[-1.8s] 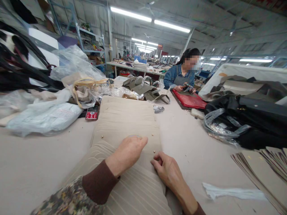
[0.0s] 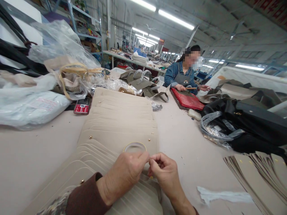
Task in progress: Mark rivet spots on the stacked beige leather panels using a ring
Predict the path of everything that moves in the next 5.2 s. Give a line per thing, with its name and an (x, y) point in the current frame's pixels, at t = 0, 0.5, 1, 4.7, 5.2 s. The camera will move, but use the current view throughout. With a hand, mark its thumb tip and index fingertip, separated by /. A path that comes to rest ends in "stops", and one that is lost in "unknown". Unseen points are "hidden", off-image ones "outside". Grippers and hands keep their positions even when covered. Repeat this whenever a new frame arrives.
thin ring-shaped roll of yellow tape: (135, 150) (132, 149) (131, 149) (128, 147) (128, 148)
left hand: (143, 161)/(145, 169) (139, 161)/(141, 164) (138, 162)/(141, 164) (135, 157)/(140, 157) (135, 156)/(140, 157)
right hand: (149, 159)/(149, 165) (151, 158)/(151, 163) (149, 161)/(148, 159) unknown

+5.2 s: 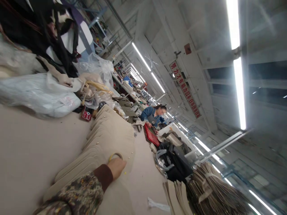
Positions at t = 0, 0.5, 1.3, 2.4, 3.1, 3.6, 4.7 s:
thin ring-shaped roll of yellow tape: (116, 159) (117, 159) (134, 148) (128, 159) (129, 156) (118, 157) (119, 146)
left hand: (121, 166)/(123, 168) (122, 168)/(122, 171) (136, 151)/(135, 154) (131, 166)/(134, 164) (135, 162)/(134, 167) (123, 164)/(123, 167) (123, 153)/(123, 156)

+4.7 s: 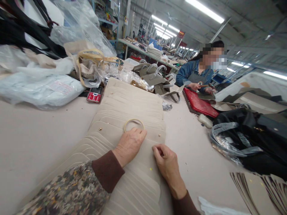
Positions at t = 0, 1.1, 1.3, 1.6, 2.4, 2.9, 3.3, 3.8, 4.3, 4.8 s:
thin ring-shaped roll of yellow tape: (134, 128) (145, 144) (144, 144) (145, 147) (138, 142) (138, 141) (143, 142) (138, 142) (143, 144) (143, 146)
left hand: (141, 137)/(143, 140) (150, 157)/(152, 157) (151, 155)/(150, 161) (152, 157)/(152, 162) (145, 153)/(146, 156) (143, 152)/(146, 156) (150, 151)/(151, 155) (143, 153)/(146, 155) (151, 158)/(158, 148) (148, 158)/(150, 160)
right hand: (155, 149)/(153, 152) (160, 158)/(155, 161) (157, 157)/(155, 161) (161, 152)/(162, 157) (159, 156)/(160, 155) (157, 154)/(154, 156) (157, 161)/(156, 171) (156, 163)/(159, 176) (159, 158)/(155, 155) (159, 160)/(155, 162)

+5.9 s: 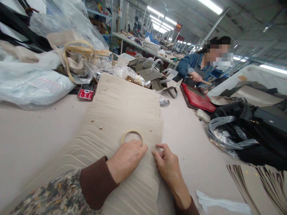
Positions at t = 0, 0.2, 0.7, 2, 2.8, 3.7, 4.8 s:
thin ring-shaped roll of yellow tape: (133, 140) (132, 139) (130, 130) (137, 140) (130, 137) (135, 136) (136, 140)
left hand: (139, 152)/(142, 155) (140, 148)/(142, 152) (136, 140)/(139, 143) (144, 149)/(144, 154) (139, 147)/(139, 150) (143, 144)/(147, 145) (144, 152)/(152, 140)
right hand: (155, 151)/(155, 150) (157, 153)/(157, 156) (153, 154)/(152, 160) (150, 146)/(149, 149) (148, 149)/(146, 152) (149, 155)/(148, 163) (152, 150)/(148, 147)

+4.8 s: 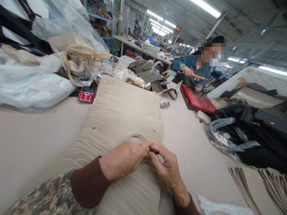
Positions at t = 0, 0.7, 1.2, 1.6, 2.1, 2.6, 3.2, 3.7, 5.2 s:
thin ring-shaped roll of yellow tape: (136, 143) (135, 142) (137, 143) (131, 141) (130, 141) (127, 130) (138, 142) (138, 143) (133, 139)
left hand: (144, 155)/(152, 143) (141, 152)/(143, 157) (145, 153)/(147, 158) (139, 151)/(140, 154) (137, 150)/(140, 153) (133, 137)/(137, 140) (148, 154)/(156, 143) (145, 152)/(146, 156) (140, 148)/(142, 152)
right hand: (153, 153)/(148, 149) (150, 152)/(148, 154) (155, 147)/(154, 149) (151, 147)/(149, 151) (153, 150)/(152, 151) (149, 157)/(148, 162) (155, 153)/(149, 149) (155, 154)/(150, 155) (153, 149)/(152, 153)

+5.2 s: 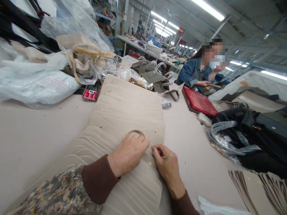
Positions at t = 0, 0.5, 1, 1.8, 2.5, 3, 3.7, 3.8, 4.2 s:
thin ring-shaped roll of yellow tape: (135, 139) (140, 141) (140, 141) (135, 138) (133, 139) (139, 136) (139, 140) (140, 140) (138, 135)
left hand: (143, 148)/(144, 151) (149, 150)/(157, 140) (148, 152)/(150, 152) (143, 149)/(144, 151) (140, 148)/(143, 151) (147, 144)/(153, 140) (146, 147)/(146, 152) (146, 146)/(146, 152) (147, 144)/(146, 147)
right hand: (155, 149)/(153, 153) (158, 150)/(155, 146) (156, 154)/(152, 155) (155, 143)/(153, 146) (155, 143)/(152, 144) (155, 149)/(152, 151) (155, 149)/(151, 151) (153, 147)/(151, 151) (160, 141)/(159, 143)

